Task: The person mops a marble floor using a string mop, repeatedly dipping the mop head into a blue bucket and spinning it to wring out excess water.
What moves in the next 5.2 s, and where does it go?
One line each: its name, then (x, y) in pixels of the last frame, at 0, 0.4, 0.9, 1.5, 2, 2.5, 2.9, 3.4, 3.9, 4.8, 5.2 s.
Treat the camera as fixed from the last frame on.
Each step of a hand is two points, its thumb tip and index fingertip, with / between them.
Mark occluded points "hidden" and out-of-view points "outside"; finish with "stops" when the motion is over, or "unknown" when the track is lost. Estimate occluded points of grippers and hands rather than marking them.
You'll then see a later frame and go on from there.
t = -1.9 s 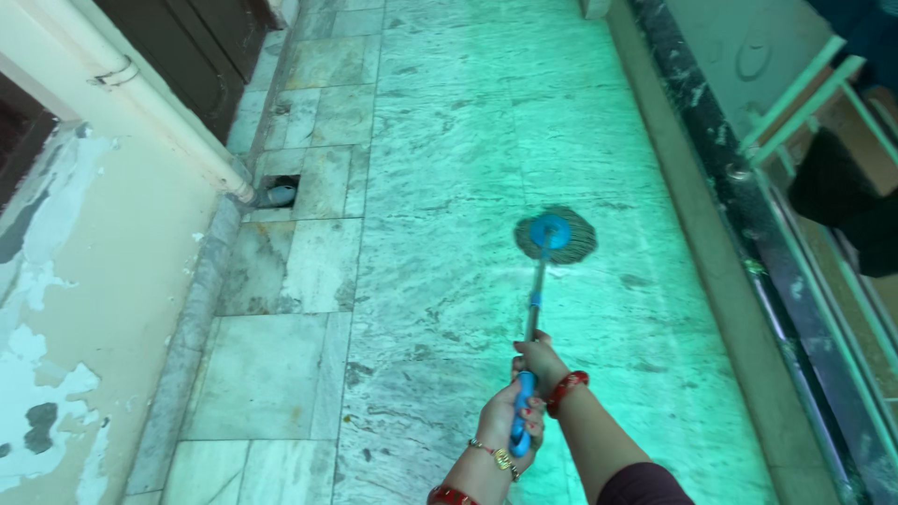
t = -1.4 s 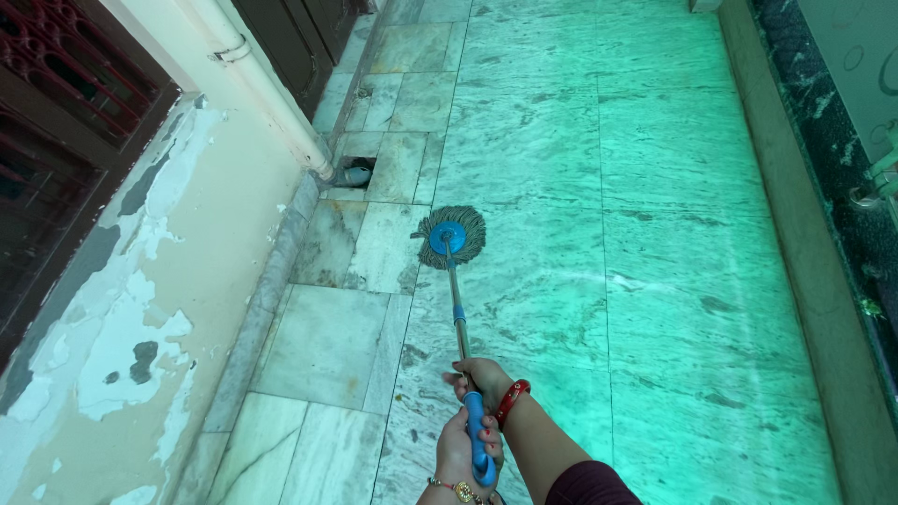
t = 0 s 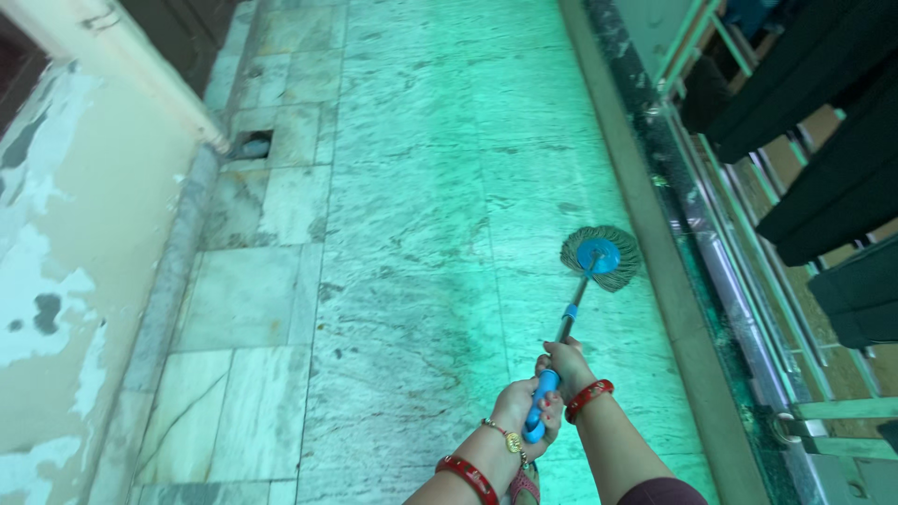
string mop with blue handle: (571, 311) (429, 310) (361, 335) (540, 315) (596, 318) (588, 321) (540, 305) (395, 311) (404, 337) (610, 307) (501, 308)
left hand: (539, 376)/(549, 392) (429, 393)/(444, 400) (389, 401)/(407, 409) (544, 385)/(560, 403) (581, 393)/(589, 407) (555, 366)/(567, 394) (513, 362)/(521, 382) (388, 403)/(411, 410) (420, 406)/(450, 434) (580, 365)/(583, 388) (490, 367)/(498, 374)
right hand: (548, 344)/(565, 339) (424, 354)/(441, 335) (381, 365)/(391, 348) (534, 348)/(539, 348) (576, 352)/(582, 354) (571, 355)/(562, 371) (513, 348)/(521, 345) (393, 386)/(402, 369) (420, 379)/(425, 368) (586, 341)/(587, 342) (493, 341)/(494, 341)

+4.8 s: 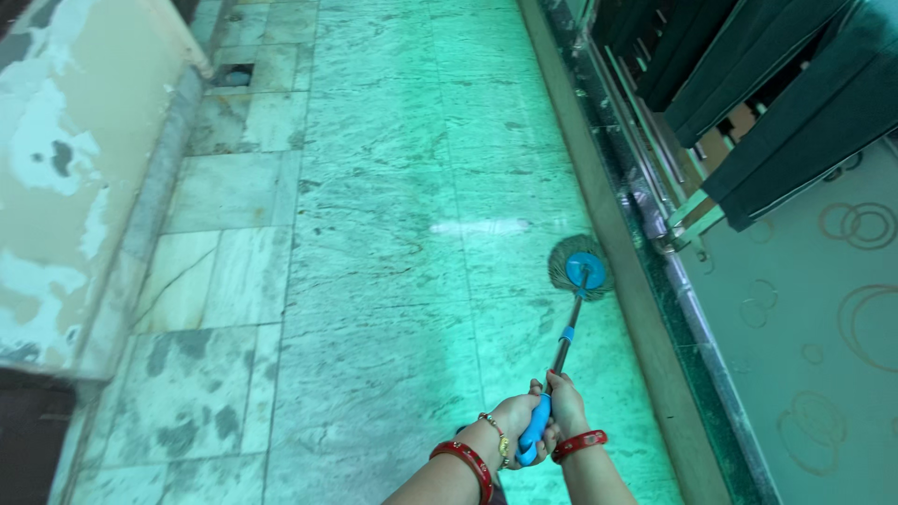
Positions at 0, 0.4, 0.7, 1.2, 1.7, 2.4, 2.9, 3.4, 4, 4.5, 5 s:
string mop with blue handle: (568, 334) (462, 339) (348, 382) (336, 413) (525, 369) (535, 377) (345, 399) (348, 408) (555, 384) (575, 385) (562, 406)
left hand: (541, 395)/(545, 420) (452, 402)/(460, 410) (361, 473)/(375, 478) (370, 479)/outside (531, 449)/(535, 481) (518, 447)/(531, 471) (349, 460)/(374, 476) (366, 484)/outside (541, 466)/(556, 493) (557, 447)/(567, 469) (524, 445)/(531, 474)
right hand: (547, 369)/(548, 370) (454, 373)/(455, 373) (349, 436)/(354, 430) (357, 454)/(361, 450) (517, 416)/(521, 414) (512, 412)/(521, 400) (349, 432)/(357, 424) (362, 441)/(366, 436) (538, 424)/(541, 423) (553, 416)/(553, 418) (530, 417)/(528, 426)

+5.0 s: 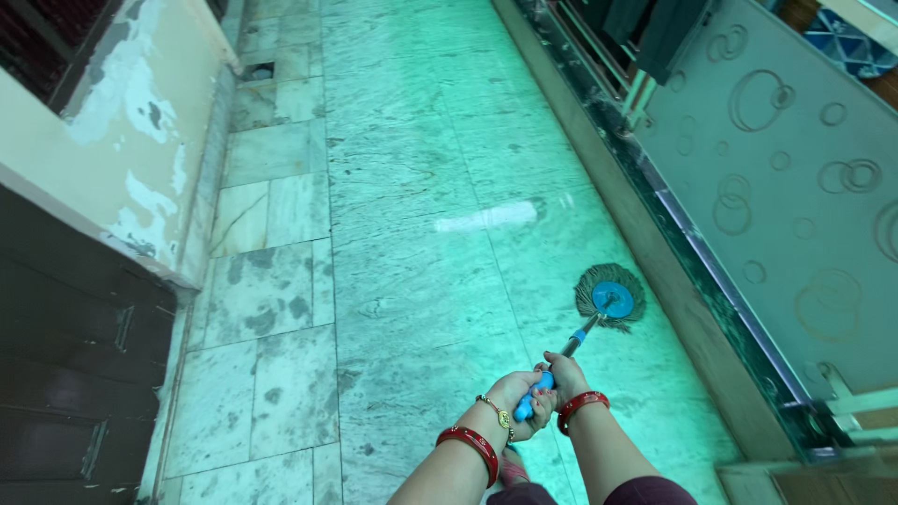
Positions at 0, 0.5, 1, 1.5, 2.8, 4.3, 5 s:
string mop with blue handle: (579, 335) (406, 328) (251, 371) (309, 351) (358, 312) (604, 356) (428, 316)
left hand: (541, 366)/(547, 388) (391, 420)/(409, 424) (294, 447)/(311, 433) (341, 422)/(362, 427) (352, 390)/(372, 391) (587, 440)/(578, 457) (408, 385)/(411, 398)
right hand: (549, 353)/(547, 362) (396, 386)/(411, 365) (281, 428)/(298, 394) (335, 396)/(345, 373) (356, 356)/(364, 344) (579, 377)/(575, 381) (410, 358)/(424, 344)

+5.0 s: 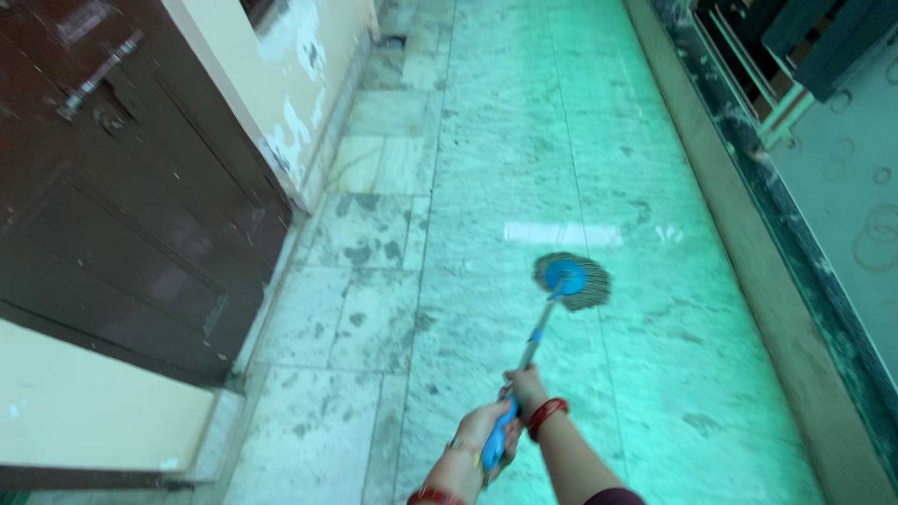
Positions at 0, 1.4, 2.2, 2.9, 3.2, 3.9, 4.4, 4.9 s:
string mop with blue handle: (536, 337) (608, 384) (734, 462) (377, 346) (361, 339) (663, 417) (750, 483) (497, 409)
left hand: (509, 399)/(510, 412) (601, 452)/(600, 475) (672, 495)/(673, 504) (370, 417)/(380, 415) (370, 403)/(388, 407) (653, 504)/outside outside outside
right hand: (505, 374)/(519, 365) (583, 410)/(595, 395) (677, 466)/(677, 473) (368, 389)/(374, 381) (367, 375)/(373, 362) (641, 450)/(642, 450) (697, 493)/(707, 498) (475, 459)/(484, 442)

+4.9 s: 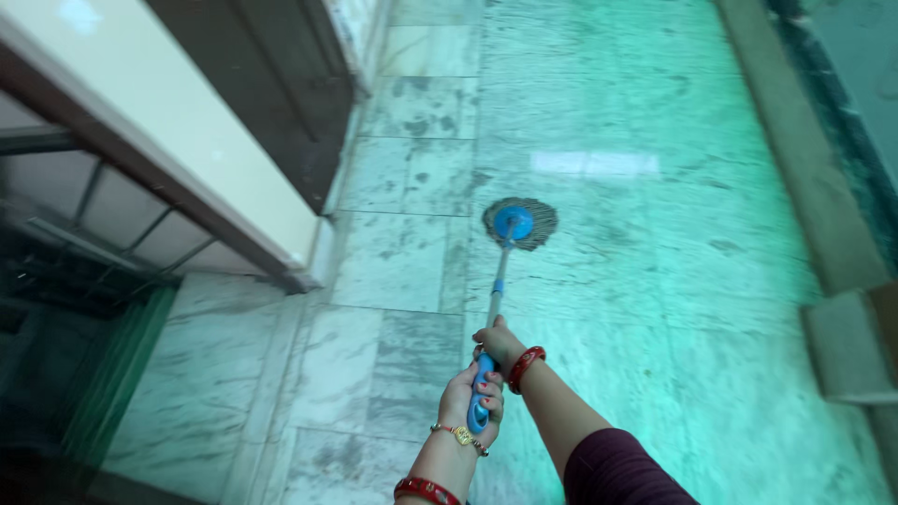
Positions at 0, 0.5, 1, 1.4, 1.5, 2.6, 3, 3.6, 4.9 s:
string mop with blue handle: (498, 288) (368, 289) (503, 309) (698, 380) (730, 402) (438, 330) (388, 323) (387, 217) (351, 423)
left hand: (475, 360)/(486, 366) (378, 359)/(395, 361) (507, 388)/(523, 402) (677, 460)/(691, 485) (703, 478)/(715, 504) (437, 403)/(449, 407) (404, 395)/(418, 396) (400, 270)/(412, 270) (393, 457)/(416, 455)
right hand: (476, 334)/(485, 323) (372, 337)/(395, 318) (498, 358)/(508, 341) (662, 413)/(666, 413) (692, 434)/(695, 434) (429, 373)/(440, 355) (392, 371)/(404, 345) (392, 258)/(406, 244) (363, 443)/(371, 447)

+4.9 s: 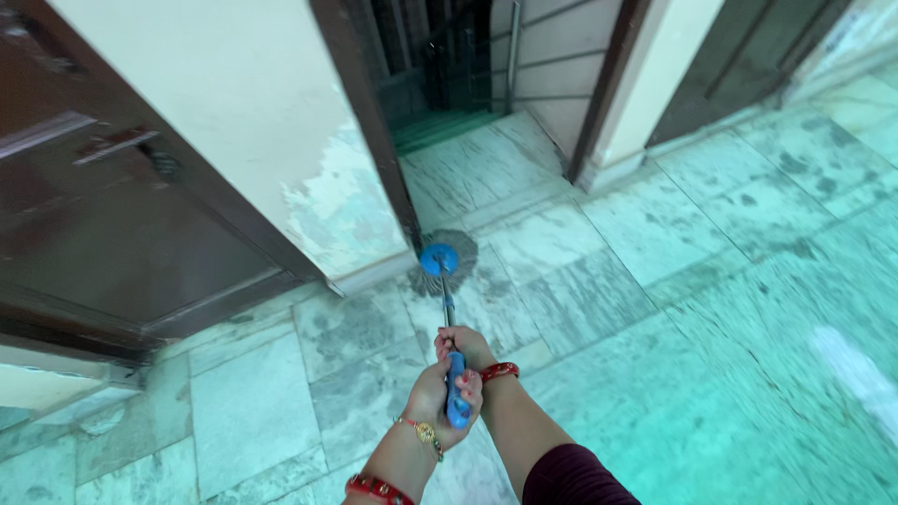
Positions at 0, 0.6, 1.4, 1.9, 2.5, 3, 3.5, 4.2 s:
string mop with blue handle: (448, 306) (607, 323) (578, 340) (355, 391) (396, 389) (627, 423) outside (424, 412)
left hand: (446, 350)/(458, 366) (599, 389)/(609, 419) (556, 396)/(565, 415) (334, 485)/(345, 483) (389, 494)/outside outside outside (388, 500)/outside
right hand: (435, 328)/(437, 336) (590, 356)/(593, 360) (554, 366)/(564, 366) (346, 431)/(354, 424) (399, 431)/(421, 410) (598, 453)/(601, 456) outside (409, 443)/(420, 439)

